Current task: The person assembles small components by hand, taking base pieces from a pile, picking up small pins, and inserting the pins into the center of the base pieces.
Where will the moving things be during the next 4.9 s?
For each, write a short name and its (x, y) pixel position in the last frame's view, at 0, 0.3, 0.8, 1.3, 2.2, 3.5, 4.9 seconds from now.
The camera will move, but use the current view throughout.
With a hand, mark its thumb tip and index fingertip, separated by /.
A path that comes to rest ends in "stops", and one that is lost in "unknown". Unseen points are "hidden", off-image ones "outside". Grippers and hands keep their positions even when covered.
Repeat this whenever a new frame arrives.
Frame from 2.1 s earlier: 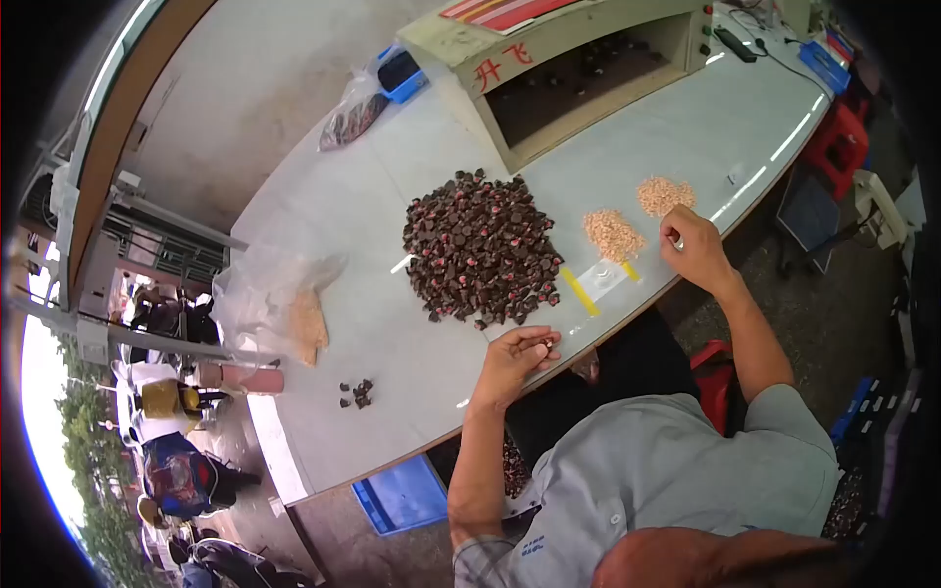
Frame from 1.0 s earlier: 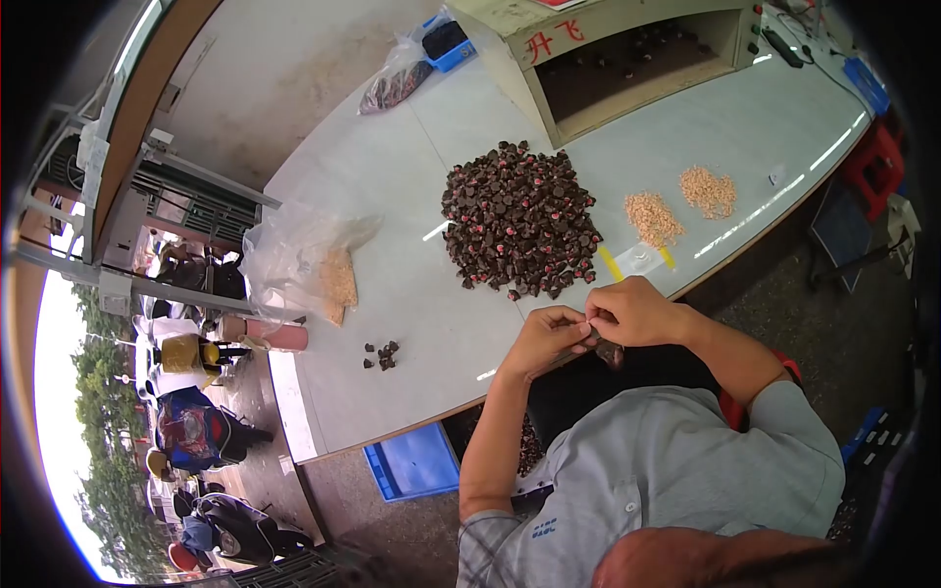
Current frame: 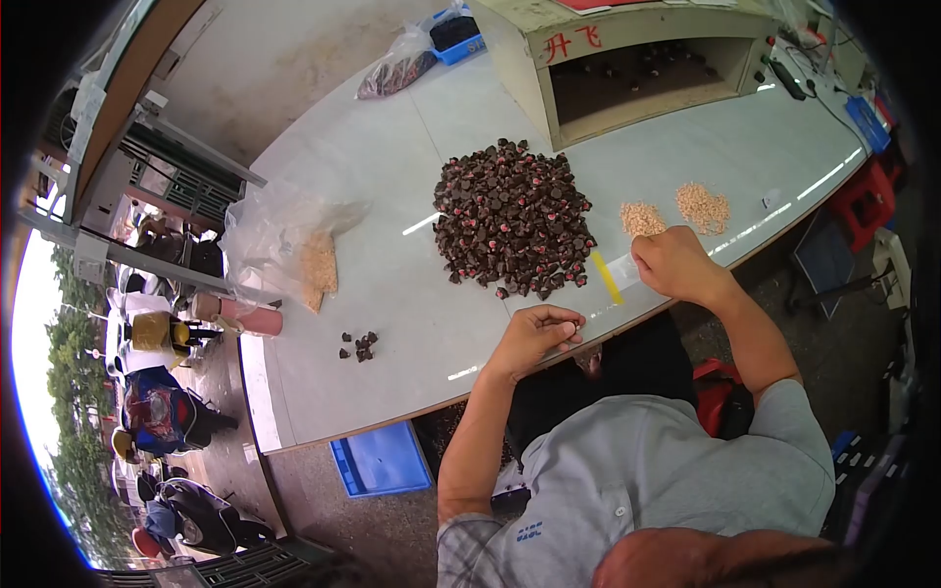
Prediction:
small dark base piece: (575, 326) (573, 327) (571, 325) (570, 325) (502, 308) hidden hidden
small dark base piece: hidden hidden hidden hidden hidden (489, 309) (549, 321)
left hand: (573, 324)/(577, 318) (569, 323)/(576, 316) (566, 323)/(574, 315) (567, 324)/(574, 317) (500, 312)/(500, 303) (499, 310)/(493, 292) (548, 321)/(554, 309)
right hand: (642, 261)/(647, 257) (641, 261)/(644, 257) (583, 319)/(587, 314) (577, 315)/(584, 304) (687, 235)/(689, 233) (678, 246)/(681, 243) (676, 255)/(680, 253)

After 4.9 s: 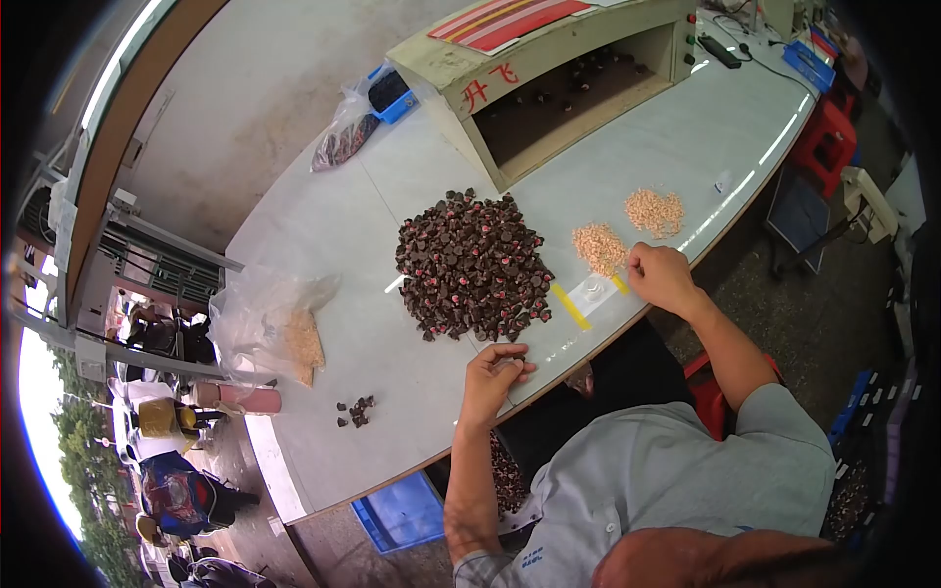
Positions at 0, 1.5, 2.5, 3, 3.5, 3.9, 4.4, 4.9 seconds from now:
small dark base piece: (520, 362) (550, 360) (547, 360) (545, 359) stops
left hand: (519, 361)/(523, 349) (546, 356)/(549, 356) (542, 358)/(547, 348) (539, 358)/(546, 345) stops
right hand: (634, 268)/(638, 265) (556, 354)/(558, 348) (602, 285)/(605, 282) (596, 288)/(598, 285) (552, 352)/(553, 347) (548, 353)/(551, 350) (623, 258)/(621, 259) (668, 240)/(669, 237)

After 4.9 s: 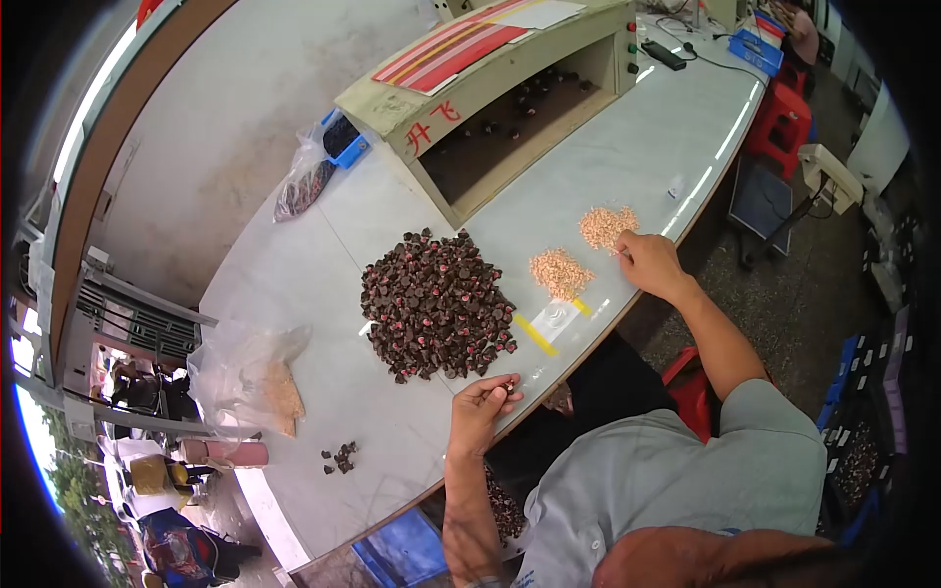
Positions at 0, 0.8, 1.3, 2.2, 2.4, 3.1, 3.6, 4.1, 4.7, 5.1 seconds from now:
left hand: (501, 388)/(508, 377) (511, 388)/(518, 380) (513, 388)/(517, 387) (520, 394)/(525, 386) (516, 393)/(521, 383) (507, 388)/(514, 379) stops
right hand: (625, 255)/(625, 252) (562, 326)/(566, 323) (521, 387)/(521, 380) (535, 360)/(534, 355) (554, 313)/(555, 311) (541, 338)/(543, 334) (517, 383)/(519, 380) (509, 387)/(514, 374) (751, 433)/(693, 475) (785, 426)/(722, 485)

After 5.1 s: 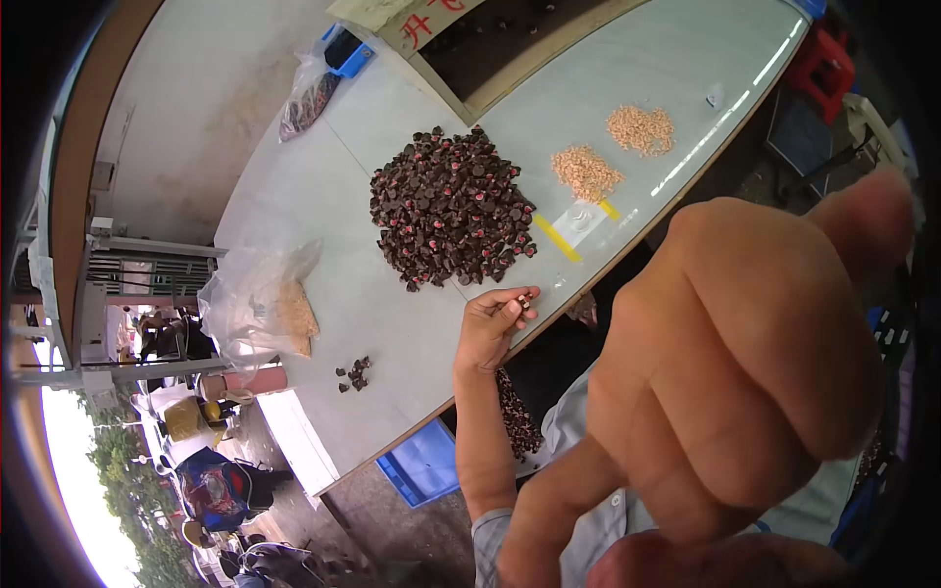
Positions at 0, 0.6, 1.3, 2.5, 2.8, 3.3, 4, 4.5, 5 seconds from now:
small dark base piece: hidden hidden hidden hidden hidden (489, 298) (494, 296) (538, 291) (542, 292)
left hand: (518, 302)/(524, 291) (519, 302)/(525, 292) (518, 302)/(525, 290) (376, 347)/(360, 342) (487, 295)/(489, 273) (498, 298)/(488, 300) (498, 305)/(490, 288) (530, 290)/(539, 288) (535, 290)/(541, 287)
right hand: (873, 437)/(774, 492) (888, 375)/(780, 470) (887, 311)/(789, 452) (656, 158)/(654, 182) (621, 195)/(626, 207) (620, 199)/(620, 193) (613, 199)/(614, 195) (540, 280)/(544, 276) (549, 280)/(548, 272)

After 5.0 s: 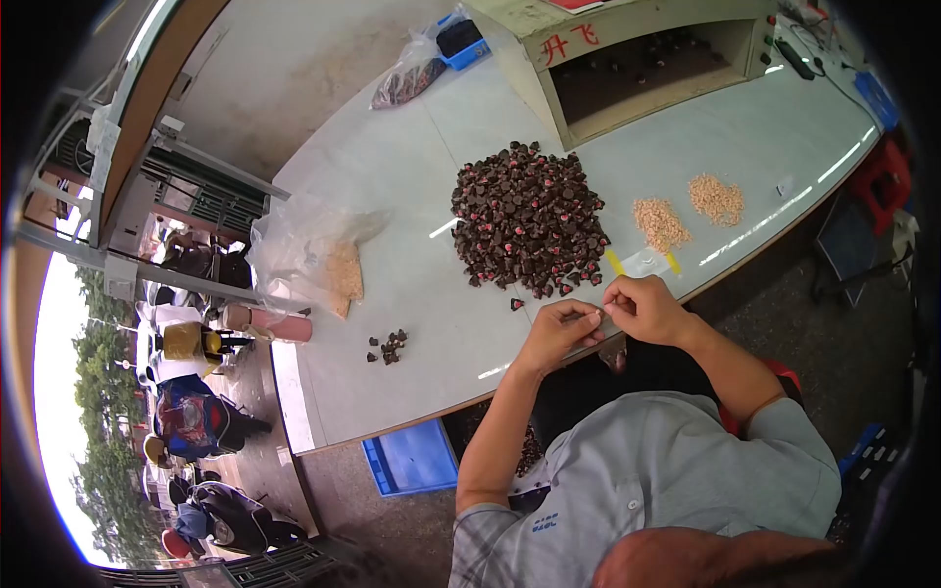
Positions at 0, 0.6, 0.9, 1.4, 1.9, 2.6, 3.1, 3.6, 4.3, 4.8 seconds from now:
right hand: (611, 310)/(612, 302) (617, 306)/(619, 300) (655, 256)/(658, 254) (652, 256)/(657, 253) (602, 313)/(606, 308) (619, 290)/(621, 288) (733, 225)/(732, 222) (716, 225)/(718, 222) (601, 313)/(599, 303) (605, 322)/(609, 313)

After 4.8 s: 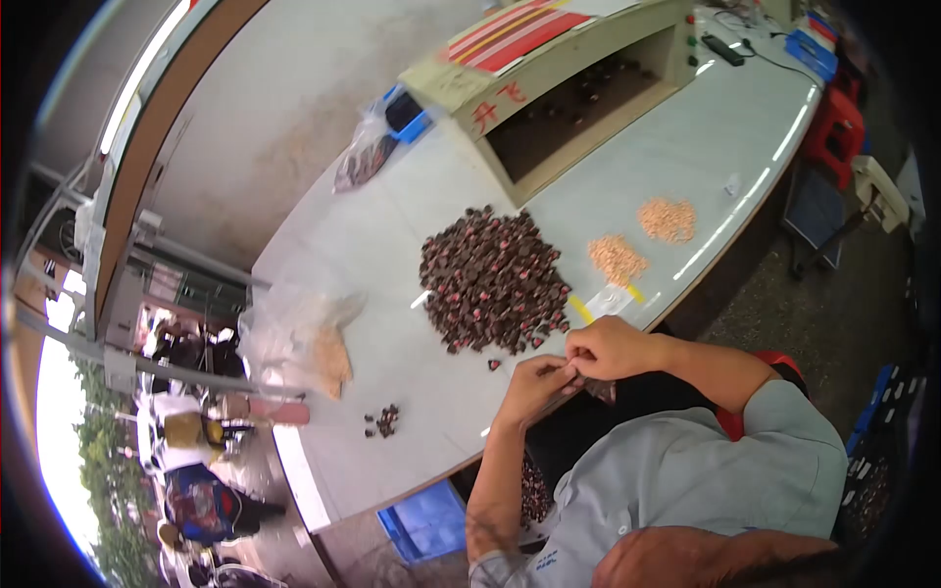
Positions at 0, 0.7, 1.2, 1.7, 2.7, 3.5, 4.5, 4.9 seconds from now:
small dark base piece: (575, 375) (571, 370) (566, 364) (563, 364) (562, 367) (460, 384) hidden hidden
left hand: (573, 367)/(578, 369) (565, 364)/(571, 364) (560, 364)/(566, 354) (557, 363)/(564, 354) (556, 366)/(564, 356) (463, 388)/(454, 378) (516, 381)/(512, 369) (514, 376)/(509, 361)
right hand: (576, 366)/(579, 357) (578, 353)/(580, 347) (612, 294)/(613, 291) (606, 299)/(608, 296) (561, 360)/(563, 348) (620, 295)/(625, 294) (657, 274)/(658, 269) (643, 279)/(647, 274)

